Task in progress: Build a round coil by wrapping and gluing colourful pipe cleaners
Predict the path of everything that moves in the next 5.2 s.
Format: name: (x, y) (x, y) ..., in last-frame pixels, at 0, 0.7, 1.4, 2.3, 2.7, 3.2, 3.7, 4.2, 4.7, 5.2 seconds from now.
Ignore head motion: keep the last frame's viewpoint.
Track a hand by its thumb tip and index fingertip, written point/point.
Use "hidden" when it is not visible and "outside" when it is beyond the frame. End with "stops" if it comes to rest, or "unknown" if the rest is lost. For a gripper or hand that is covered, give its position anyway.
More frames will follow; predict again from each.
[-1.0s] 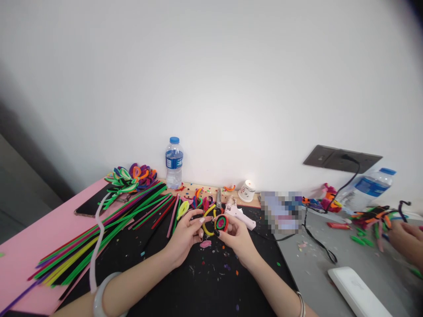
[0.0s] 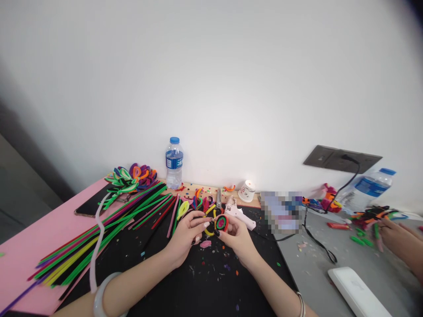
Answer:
left hand: (210, 222)/(204, 217) (207, 219)/(207, 220) (207, 217)/(207, 218) (202, 219)/(203, 216) (202, 219)/(203, 217) (203, 220)/(202, 220) (205, 219)/(203, 206) (210, 222)/(206, 216) (205, 217)/(204, 209) (207, 220)/(209, 216)

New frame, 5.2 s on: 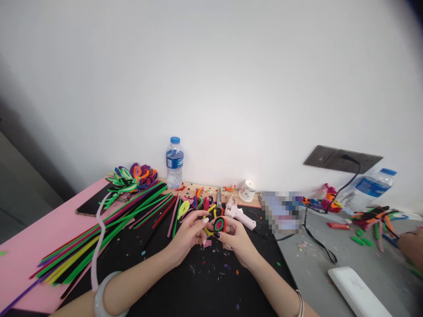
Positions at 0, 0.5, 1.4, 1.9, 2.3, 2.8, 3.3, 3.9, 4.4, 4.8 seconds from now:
round multicoloured pipe cleaner coil: (219, 225) (215, 237) (215, 241) (211, 230) (212, 232) (209, 226) (208, 224) (201, 213) stops
left hand: (207, 219)/(209, 215) (214, 229)/(217, 223) (218, 242)/(218, 230) (215, 231)/(212, 223) (215, 233)/(212, 222) (211, 224)/(207, 217) (210, 222)/(206, 215) (202, 213)/(198, 207) (203, 216)/(202, 211) (202, 216)/(202, 213)
right hand: (214, 235)/(213, 227) (215, 247)/(212, 246) (220, 237)/(219, 247) (221, 223)/(221, 220) (223, 221)/(223, 224) (237, 217)/(236, 206) (240, 222)/(239, 210) (231, 217)/(230, 222) (230, 218)/(228, 225) (230, 216)/(227, 225)

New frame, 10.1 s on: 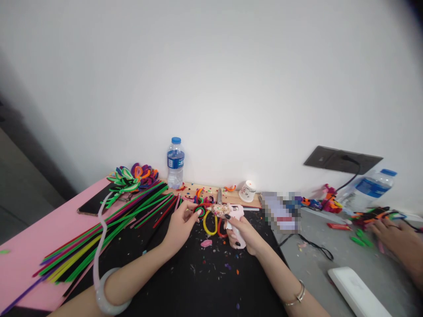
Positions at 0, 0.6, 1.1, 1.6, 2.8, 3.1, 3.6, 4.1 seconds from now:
round multicoloured pipe cleaner coil: (200, 210) (200, 209) (203, 213) (206, 220) (210, 226) stops
left hand: (200, 211)/(197, 210) (199, 211)/(196, 209) (203, 213)/(199, 212) (207, 219)/(204, 218) (211, 226)/(208, 219) stops
right hand: (227, 215)/(230, 223) (226, 216)/(230, 224) (236, 215)/(235, 208) (233, 216)/(229, 204) (225, 225)/(222, 230) (225, 226)/(223, 232) stops

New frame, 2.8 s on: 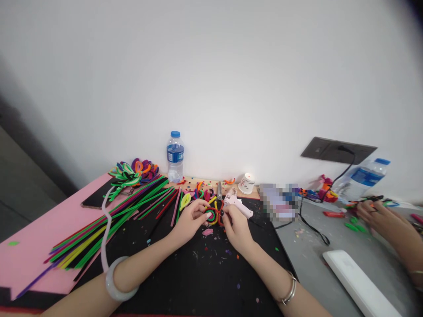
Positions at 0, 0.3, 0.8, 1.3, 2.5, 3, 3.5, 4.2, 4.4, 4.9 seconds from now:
right hand: (225, 214)/(222, 218) (225, 214)/(223, 220) (224, 214)/(223, 220) (223, 215)/(223, 222) (220, 217)/(219, 223) (221, 215)/(220, 221) (221, 215)/(221, 221) (220, 216)/(220, 222) (220, 215)/(220, 222) (240, 204)/(237, 194)

